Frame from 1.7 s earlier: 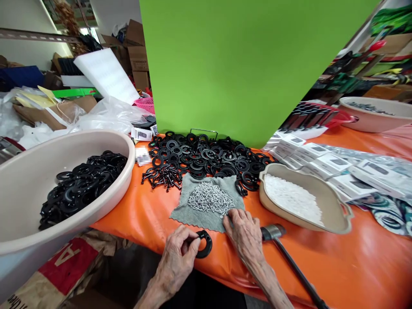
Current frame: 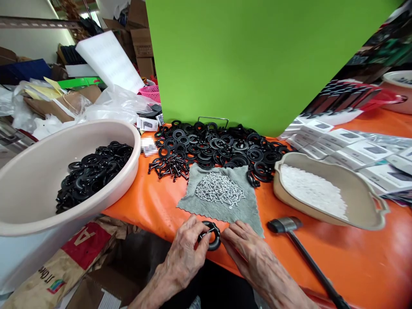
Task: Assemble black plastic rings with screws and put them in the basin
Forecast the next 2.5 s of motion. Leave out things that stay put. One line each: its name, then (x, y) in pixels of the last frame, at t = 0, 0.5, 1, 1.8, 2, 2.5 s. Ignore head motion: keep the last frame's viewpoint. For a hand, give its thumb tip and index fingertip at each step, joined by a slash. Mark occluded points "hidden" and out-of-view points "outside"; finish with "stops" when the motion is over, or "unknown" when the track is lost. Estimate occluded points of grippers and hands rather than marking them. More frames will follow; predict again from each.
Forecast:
black plastic ring: (210, 236) (209, 240) (202, 239) (204, 234) (206, 235) (208, 236)
small silver screw: hidden hidden hidden hidden (226, 213) (213, 230)
left hand: (207, 232)/(213, 236) (202, 237)/(209, 239) (198, 234)/(204, 237) (202, 227)/(204, 234) stops

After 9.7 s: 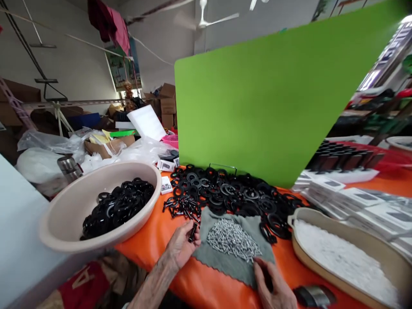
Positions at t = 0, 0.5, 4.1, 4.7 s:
black plastic pin: (192, 232) (205, 289) hidden (231, 289)
left hand: (198, 225)/(196, 229) (209, 278)/(207, 279) outside/(218, 273) (224, 288)/(231, 293)
right hand: (253, 264)/(253, 261) (236, 300)/(235, 296) unknown

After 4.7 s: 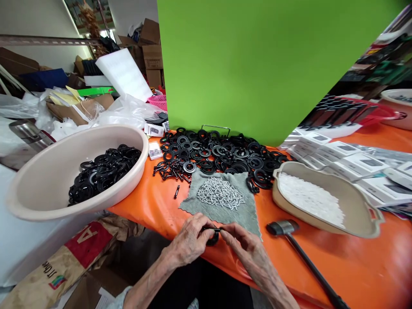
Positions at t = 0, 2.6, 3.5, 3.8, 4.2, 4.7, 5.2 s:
black plastic ring: (211, 235) (210, 233) (212, 237) (213, 240) (213, 241) (209, 238) (207, 242)
small silver screw: hidden hidden (231, 228) (224, 238) (220, 238) (218, 239) hidden
left hand: (211, 230)/(217, 232) (206, 232)/(213, 236) (209, 230)/(209, 237) (212, 233)/(211, 242) (209, 235)/(209, 243) (207, 233)/(211, 238) (216, 252)/(217, 241)

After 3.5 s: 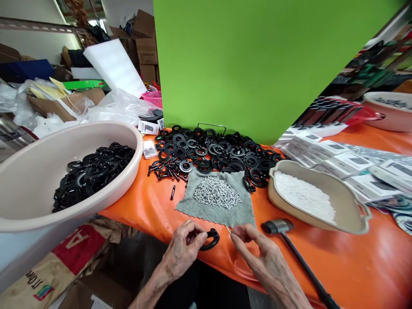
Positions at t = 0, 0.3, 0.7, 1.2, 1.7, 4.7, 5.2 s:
small silver screw: (229, 229) (223, 241) (219, 240) (216, 241) hidden hidden hidden
left hand: (207, 232)/(207, 240) (210, 236)/(209, 244) (207, 238)/(207, 246) (205, 236)/(210, 240) (215, 255)/(216, 244) (170, 194)/(171, 194) (171, 194)/(170, 196)
right hand: (234, 232)/(235, 239) (228, 242)/(230, 251) (222, 240)/(225, 252) (221, 245)/(215, 227) (216, 246)/(217, 246) (273, 239)/(267, 230) (289, 195)/(291, 191)

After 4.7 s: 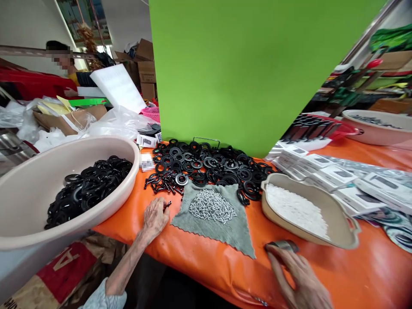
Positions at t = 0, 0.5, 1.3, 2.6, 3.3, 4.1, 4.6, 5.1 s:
handful of small white plastic pieces: hidden hidden hidden (290, 212) (310, 210) (249, 221) (237, 227) (227, 231)
left hand: (165, 208)/(167, 208) (167, 209)/(166, 210) (185, 210)/(186, 211) (175, 235)/(186, 226) (178, 233)/(183, 221) (228, 215)/(233, 211) (226, 220)/(233, 212) (192, 231)/(201, 224)
right hand: (268, 257)/(261, 247) (282, 210)/(284, 206) (289, 203)/(291, 208) (278, 210)/(276, 208) (300, 200)/(300, 204) (244, 210)/(245, 222) unknown

